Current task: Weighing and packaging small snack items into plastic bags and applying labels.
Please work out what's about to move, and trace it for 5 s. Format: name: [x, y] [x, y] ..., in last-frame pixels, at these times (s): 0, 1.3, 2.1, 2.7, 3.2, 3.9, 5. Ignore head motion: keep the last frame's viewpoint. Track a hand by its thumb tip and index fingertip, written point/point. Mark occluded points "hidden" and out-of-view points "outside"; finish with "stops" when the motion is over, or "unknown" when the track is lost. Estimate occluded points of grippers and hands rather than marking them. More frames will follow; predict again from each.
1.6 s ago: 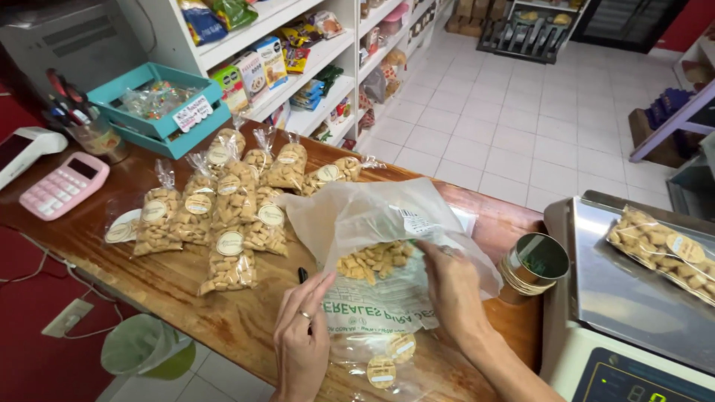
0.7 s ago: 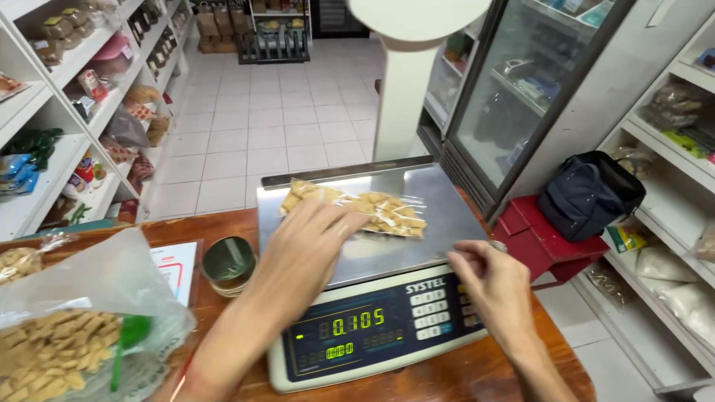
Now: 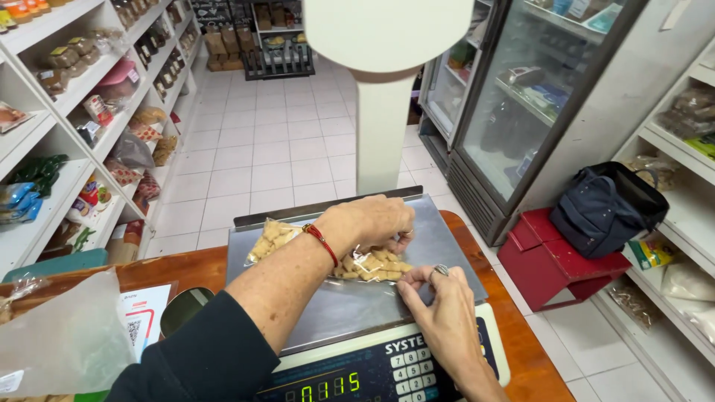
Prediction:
small clear bag of cereal snacks: [335, 255] [323, 248] [305, 265] [297, 272] [315, 281] outside outside
left hand: [383, 249]/[387, 251] [271, 205]/[259, 191] [231, 237]/[206, 230] [215, 235]/[184, 216] [222, 305]/[244, 331] outside outside
right hand: [400, 286]/[403, 287] [307, 220]/[311, 183] [273, 245]/[235, 198] [254, 246]/[269, 239] [195, 269]/[211, 246] [178, 330]/[178, 332] [176, 323]/[162, 322]

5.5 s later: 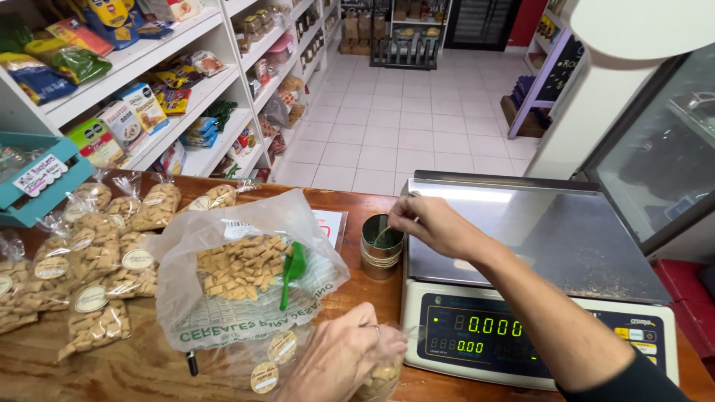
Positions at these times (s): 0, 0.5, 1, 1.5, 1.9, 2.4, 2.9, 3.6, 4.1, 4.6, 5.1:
small clear bag of cereal snacks: [380, 374] [427, 376] [434, 387] [445, 376] [460, 381] [476, 387] [492, 388] [518, 394] [526, 397] [527, 395] outside
thin twist tie: [382, 233] hidden hidden hidden hidden hidden hidden [527, 358] [537, 362] hidden hidden
left hand: [398, 345]/[396, 348] [426, 363]/[423, 360] [428, 344]/[420, 338] [442, 333]/[428, 328] [447, 328]/[435, 324] [464, 348]/[449, 338] [490, 352]/[487, 354] [510, 364]/[512, 363] [521, 367]/[509, 360] [522, 363]/[520, 353] [539, 364]/[544, 366]
right hand: [396, 226]/[397, 230] [405, 335]/[403, 337] [429, 335]/[425, 341] [457, 347]/[455, 321] [460, 343]/[461, 331] [487, 354]/[473, 316] [505, 345]/[509, 365] [533, 357]/[534, 360] [548, 370]/[547, 358] [571, 386]/[547, 354] [541, 364]/[539, 381]

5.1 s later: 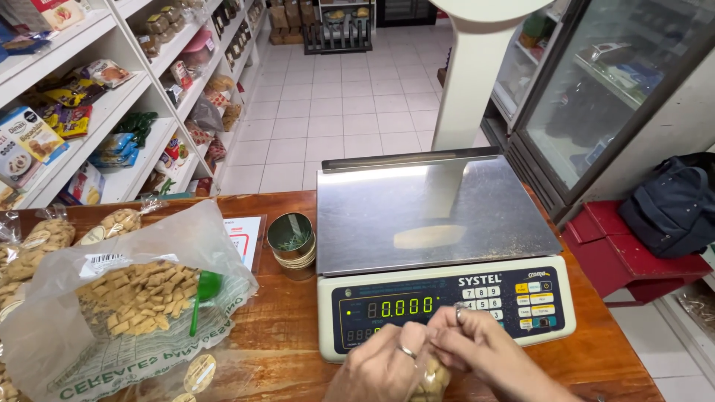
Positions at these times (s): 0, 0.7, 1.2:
small clear bag of cereal snacks: [428, 380] [436, 357] [416, 212]
left hand: [421, 337]/[421, 339] [443, 312]/[425, 262] [384, 158]/[371, 150]
right hand: [434, 334]/[433, 350] [472, 346]/[452, 298] [428, 228]/[432, 205]

